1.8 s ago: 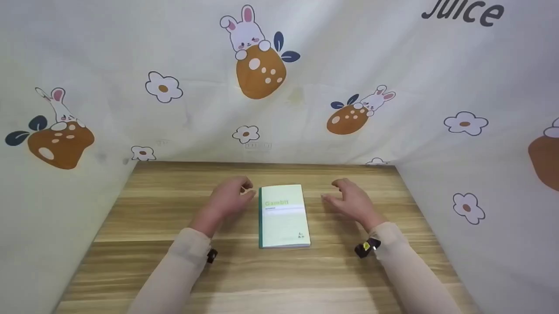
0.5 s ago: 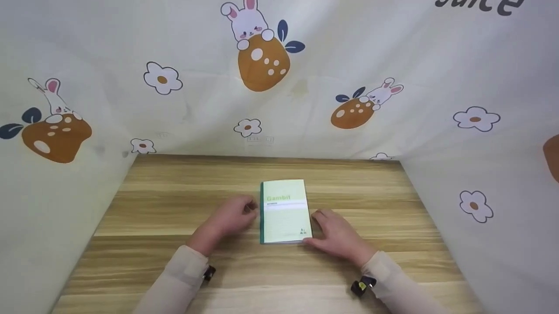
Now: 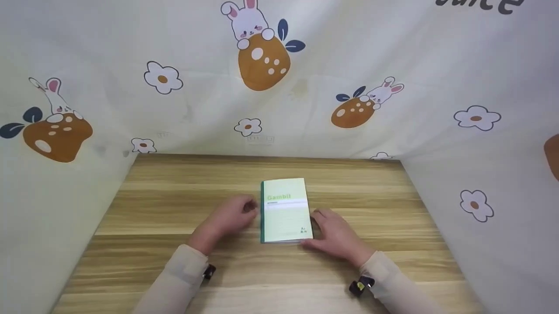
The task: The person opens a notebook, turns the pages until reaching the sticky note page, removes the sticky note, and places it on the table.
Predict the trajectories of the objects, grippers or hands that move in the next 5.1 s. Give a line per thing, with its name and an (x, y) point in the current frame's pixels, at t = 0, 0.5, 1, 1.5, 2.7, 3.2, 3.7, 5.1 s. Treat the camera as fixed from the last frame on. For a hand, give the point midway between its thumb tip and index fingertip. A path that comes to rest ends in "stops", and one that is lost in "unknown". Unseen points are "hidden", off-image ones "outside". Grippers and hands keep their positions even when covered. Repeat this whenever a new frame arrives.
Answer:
light green notebook: (286, 210) (286, 209) (286, 207) (285, 207) (283, 206) (283, 209) (279, 210) (265, 209)
left hand: (255, 212) (260, 211) (268, 211) (278, 207) (286, 203) (278, 198) (261, 197) (228, 212)
right hand: (301, 231) (302, 229) (298, 224) (293, 220) (282, 217) (288, 217) (295, 218) (304, 217)

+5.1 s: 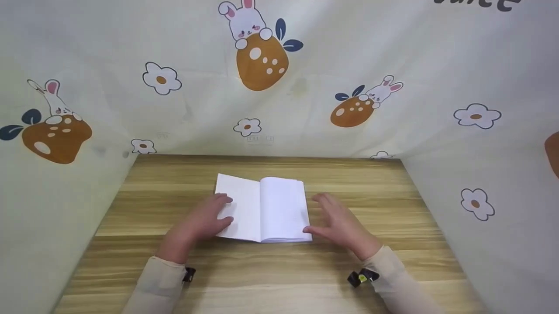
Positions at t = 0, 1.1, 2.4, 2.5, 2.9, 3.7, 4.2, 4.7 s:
left hand: (228, 212) (235, 224) stops
right hand: (304, 217) (301, 225) (287, 231) (287, 231) (285, 234) (288, 235) (289, 238) (294, 238)

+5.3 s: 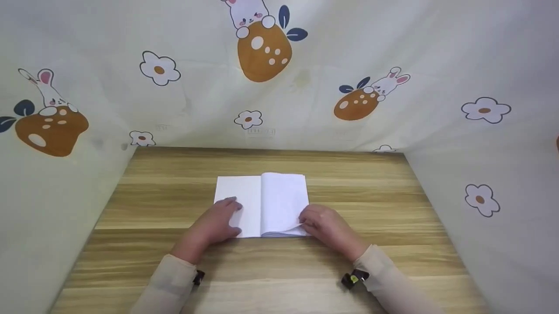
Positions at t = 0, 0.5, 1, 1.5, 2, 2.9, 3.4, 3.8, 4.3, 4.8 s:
left hand: (236, 221) (249, 214) (279, 221) (291, 222) (291, 220) (285, 216) (276, 214) (265, 213) (244, 212) (226, 218)
right hand: (298, 227) (299, 225) (297, 222) (297, 219) (296, 218) (296, 210) (289, 213) stops

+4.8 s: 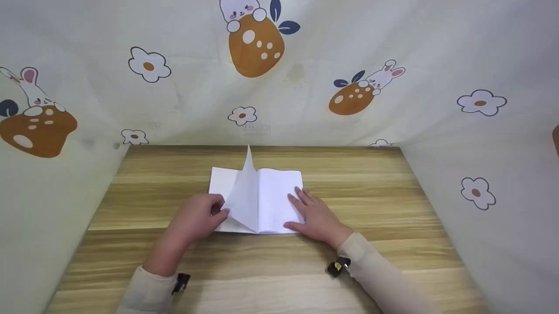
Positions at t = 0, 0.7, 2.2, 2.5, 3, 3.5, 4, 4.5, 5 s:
left hand: (221, 216) (205, 227) (220, 213) (240, 205) (247, 207) (251, 214) unknown

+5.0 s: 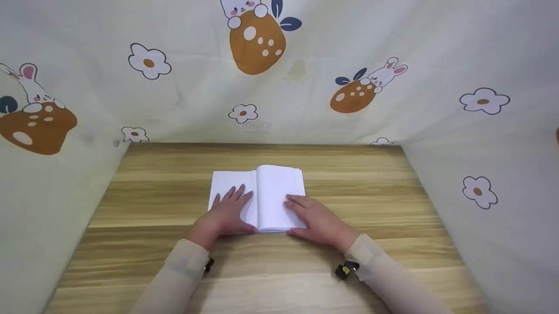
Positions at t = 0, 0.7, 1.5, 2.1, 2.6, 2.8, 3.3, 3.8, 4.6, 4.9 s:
left hand: (251, 213) (251, 213) (251, 213) (251, 213) (251, 213) (251, 213) (248, 209) (265, 205) (286, 220) (287, 218)
right hand: (283, 219) (285, 224) (288, 229) (291, 228) (294, 226) (295, 224) (295, 222) (294, 220) stops

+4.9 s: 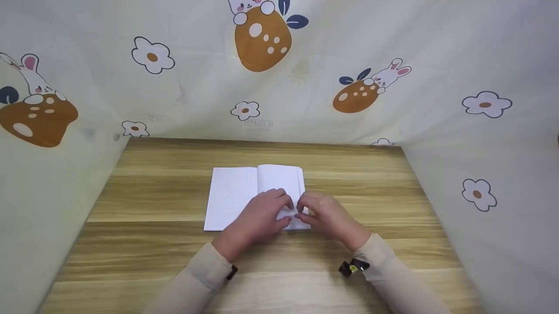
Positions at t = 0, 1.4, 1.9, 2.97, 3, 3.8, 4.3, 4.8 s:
left hand: (288, 216) (272, 210) (260, 207) (224, 213) (222, 213) (204, 225) (200, 231) (198, 234)
right hand: (294, 216) (286, 205) (283, 208) unknown

